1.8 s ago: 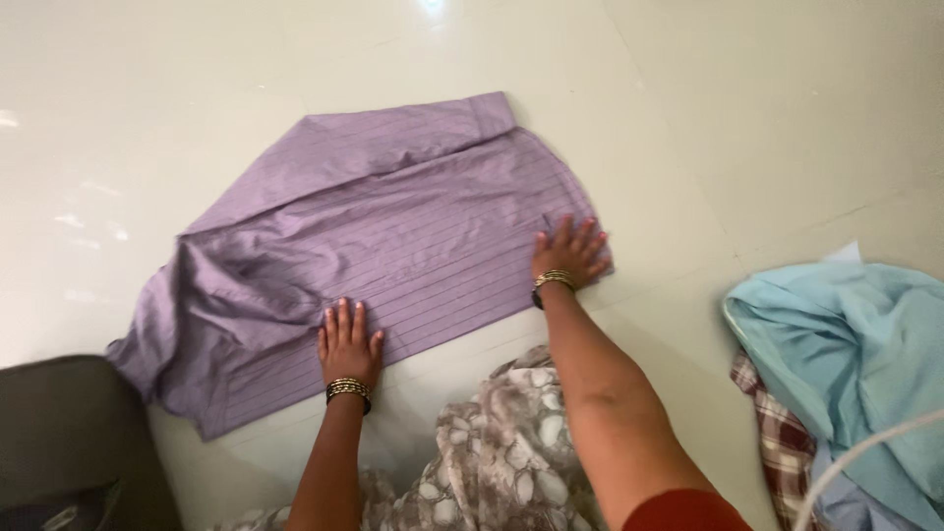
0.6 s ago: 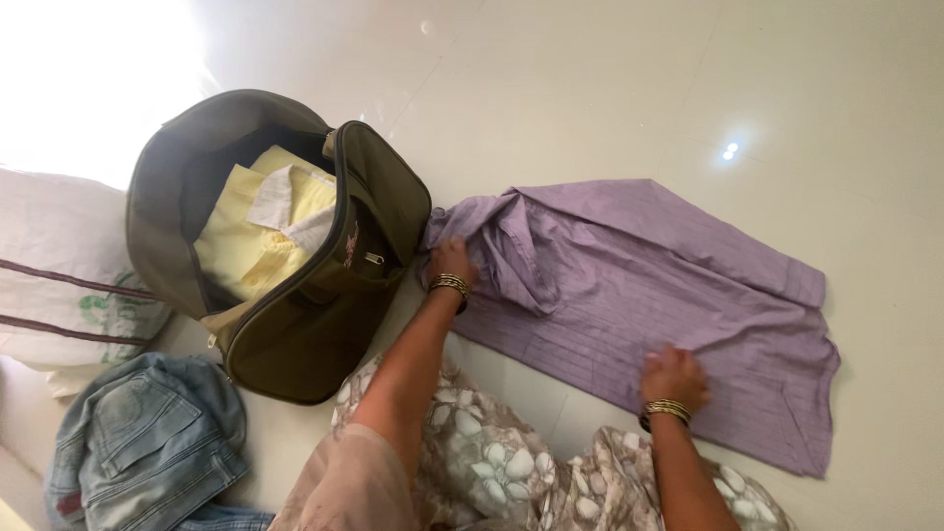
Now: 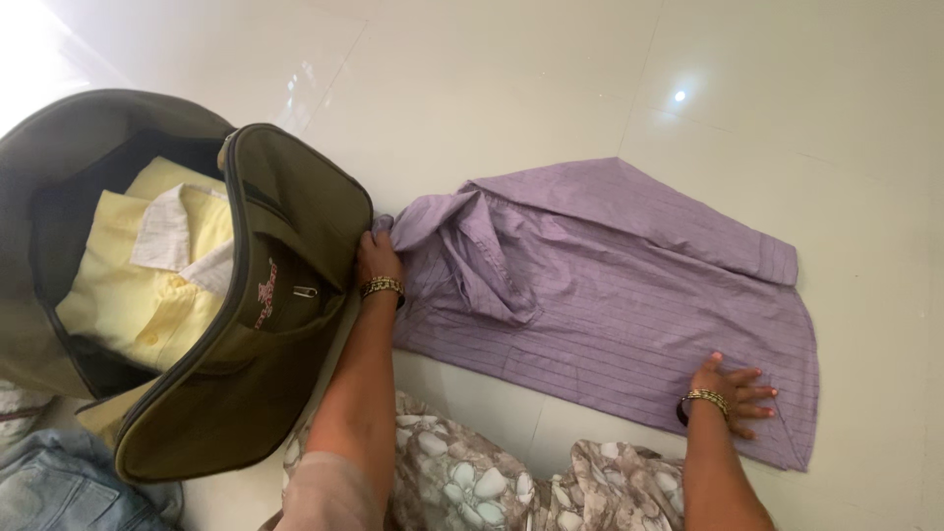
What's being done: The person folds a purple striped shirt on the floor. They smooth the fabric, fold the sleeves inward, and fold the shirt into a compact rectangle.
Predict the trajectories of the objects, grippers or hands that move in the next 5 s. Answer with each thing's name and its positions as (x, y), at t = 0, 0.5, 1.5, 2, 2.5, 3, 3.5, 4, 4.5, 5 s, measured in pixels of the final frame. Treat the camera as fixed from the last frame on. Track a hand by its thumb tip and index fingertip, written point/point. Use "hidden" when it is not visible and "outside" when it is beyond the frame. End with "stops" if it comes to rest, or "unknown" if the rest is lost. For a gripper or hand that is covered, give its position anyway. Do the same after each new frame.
purple striped shirt: (597, 302) (607, 331) (661, 473) (633, 365) (604, 334) (605, 294) (591, 281) (604, 294) (601, 307) (593, 292)
left hand: (381, 232)/(373, 232) (417, 244)/(417, 253) (488, 413)/(491, 397) (524, 353)/(516, 354) (520, 303)/(504, 284) (496, 268)/(497, 274) (495, 259)/(493, 272) (492, 259)/(491, 270) (434, 316)/(420, 314) (483, 292)/(465, 274)
right hand: (719, 354)/(762, 372) (606, 357)/(637, 330) (804, 262)/(834, 197) (798, 252)/(764, 189) (864, 246)/(821, 272) (720, 400)/(712, 380) (755, 367)/(768, 362) (738, 385)/(754, 377) (724, 399)/(744, 384) (746, 364)/(741, 403)

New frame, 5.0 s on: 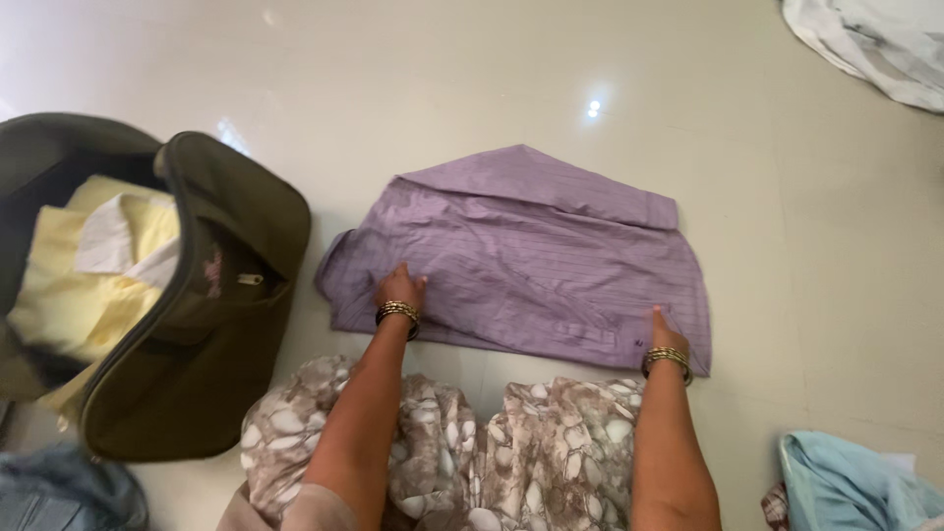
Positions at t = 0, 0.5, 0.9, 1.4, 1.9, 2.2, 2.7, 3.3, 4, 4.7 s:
purple striped shirt: (519, 265) (525, 258) (510, 266) (518, 262) (510, 265) (513, 266) (523, 263) (547, 277) (519, 277) (507, 280)
left hand: (423, 279)/(405, 266) (429, 268)/(428, 260) (494, 306)/(497, 289) (476, 295)/(467, 265) (500, 341)/(501, 309) (480, 337)/(474, 306) (447, 324)/(419, 293) (496, 312)/(491, 282) (476, 310)/(461, 284) (477, 311)/(462, 279)
right hand: (652, 308)/(657, 344) (631, 308)/(648, 294) (498, 305)/(494, 287) (537, 305)/(554, 286) (546, 330)/(546, 312) (564, 337)/(565, 330) (572, 344)/(579, 332) (512, 337)/(505, 311) (530, 324)/(542, 307) (632, 343)/(656, 334)

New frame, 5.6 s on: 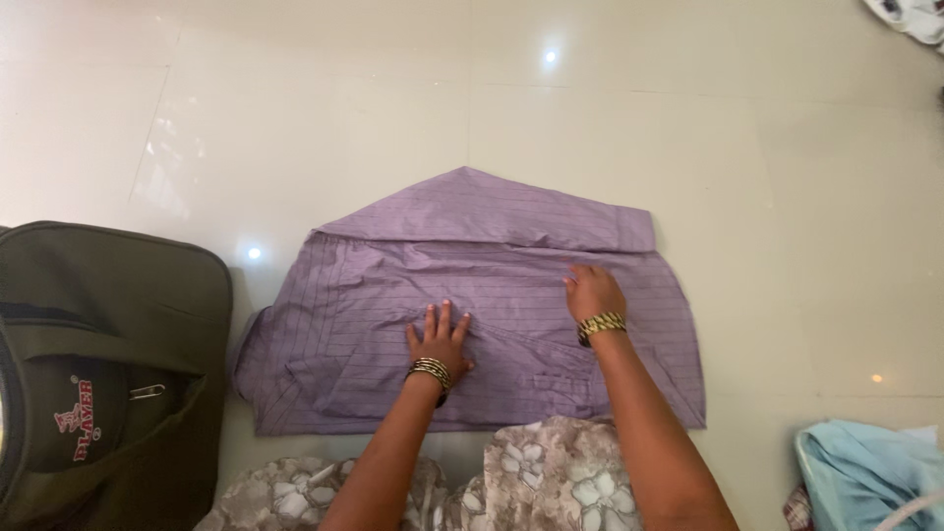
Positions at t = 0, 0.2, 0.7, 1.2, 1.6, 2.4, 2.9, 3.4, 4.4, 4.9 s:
left hand: (474, 364)/(468, 314) (478, 365)/(472, 314) (479, 362)/(475, 315) (475, 363)/(470, 316) (447, 296)/(438, 292) (398, 202)/(404, 202) (398, 199)/(392, 187) (479, 249)/(466, 222) (544, 306)/(533, 273) (481, 298)/(479, 267)
right hand: (565, 279)/(572, 267) (512, 250)/(524, 243) (520, 192)/(523, 200) (555, 233)/(544, 229) (624, 236)/(628, 231) (628, 212)/(631, 206) (624, 210)/(628, 191) (537, 241)/(548, 215) (575, 308)/(584, 280) (561, 306)/(567, 273)

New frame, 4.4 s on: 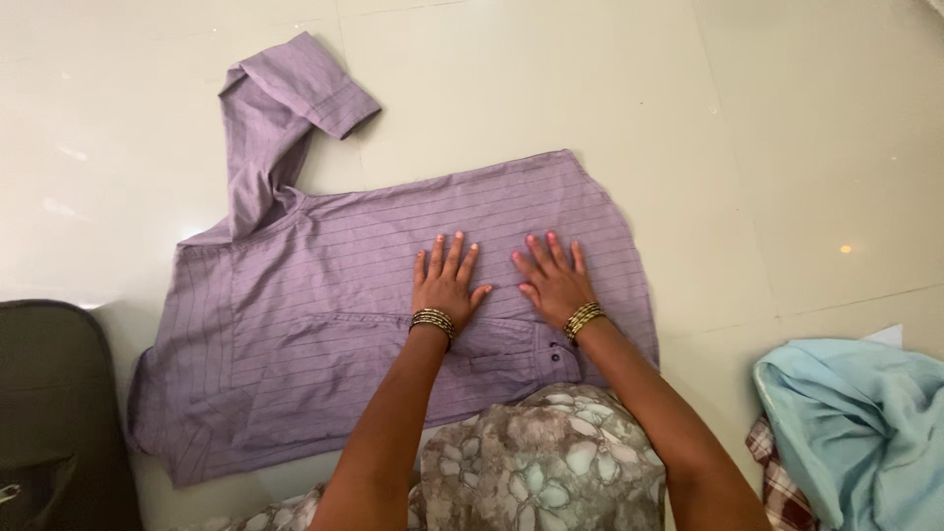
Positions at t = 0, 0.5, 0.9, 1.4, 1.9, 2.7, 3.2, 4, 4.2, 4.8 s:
purple striped shirt: (406, 307) (429, 301) (440, 307) (449, 303) (432, 312) (422, 302) (406, 292) (404, 305) (410, 321) (405, 332)
left hand: (492, 285)/(475, 245) (420, 285)/(412, 247) (263, 280)/(232, 249) (291, 281)/(260, 249) (288, 269)/(273, 244) (413, 271)/(394, 232) (334, 219)/(311, 182) (301, 242)/(310, 237) (327, 304)/(334, 298) (455, 294)/(448, 262)
right hand: (530, 273)/(537, 238) (513, 277)/(515, 237) (530, 278)/(530, 240) (544, 269)/(553, 237) (302, 314)/(289, 289) (407, 261)/(400, 228) (525, 183)/(545, 150) (584, 199)/(584, 201) (592, 262)/(589, 261) (464, 293)/(449, 264)

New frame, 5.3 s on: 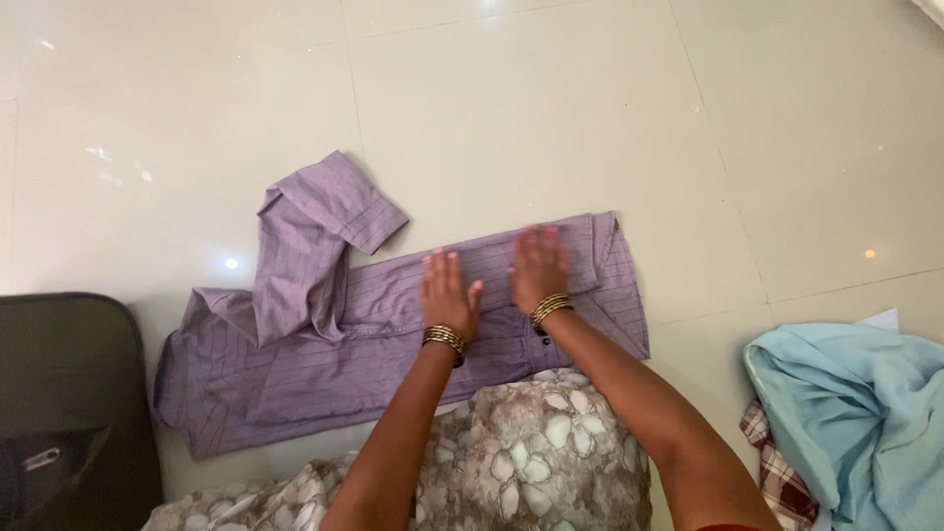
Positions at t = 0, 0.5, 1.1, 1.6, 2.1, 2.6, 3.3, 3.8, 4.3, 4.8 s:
purple striped shirt: (413, 327) (383, 339) (428, 326) (434, 327) (423, 342) (426, 379) (395, 376) (433, 321) stops
left hand: (480, 279)/(451, 251) (472, 288)/(446, 256) (420, 298)/(394, 264) (371, 292)/(383, 272) (250, 288)/(255, 284) (298, 407)/(299, 389) (239, 348)/(225, 344) (234, 316)/(218, 311) (242, 288)/(212, 295) (236, 308)/(248, 281)
right hand: (506, 265)/(514, 231) (523, 249)/(546, 216) (481, 287)/(490, 246) (482, 294)/(494, 250) (489, 294)/(499, 251) (386, 401)/(368, 320) outside (412, 361)/(397, 345) (402, 283)/(409, 250) (405, 279)/(412, 246)

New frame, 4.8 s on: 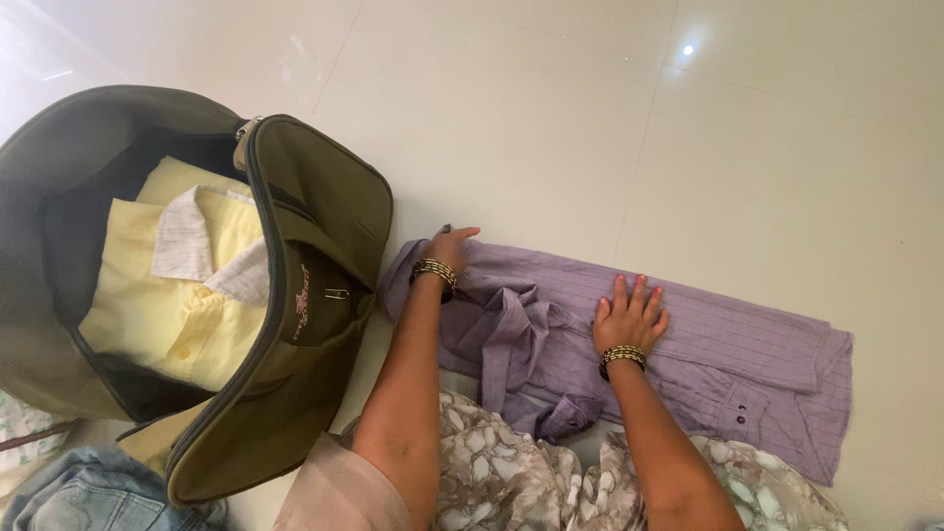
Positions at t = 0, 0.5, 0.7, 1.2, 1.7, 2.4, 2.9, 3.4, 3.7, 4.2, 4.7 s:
purple striped shirt: (617, 351) (620, 350) (618, 351) (622, 357) (613, 355) (600, 344) (586, 340) (591, 346) (590, 340) (590, 340) (585, 346)
left hand: (458, 248)/(476, 232) (445, 256)/(430, 211) (436, 238)/(423, 207) (476, 257)/(470, 236) (474, 262)/(453, 232) (489, 257)/(476, 228) (551, 298)/(550, 280) (561, 320)/(546, 278) (558, 333)/(558, 319) (560, 332)/(553, 322) (562, 304)/(570, 288)
right hand: (603, 300)/(622, 277) (606, 301)/(624, 277) (606, 300)/(624, 278) (454, 284)/(452, 260) (508, 281)/(532, 260) (585, 297)/(588, 285) (588, 315)/(579, 306) (646, 341)/(676, 328) (587, 343)/(592, 334) (589, 342)/(591, 339) (573, 319)/(573, 295)

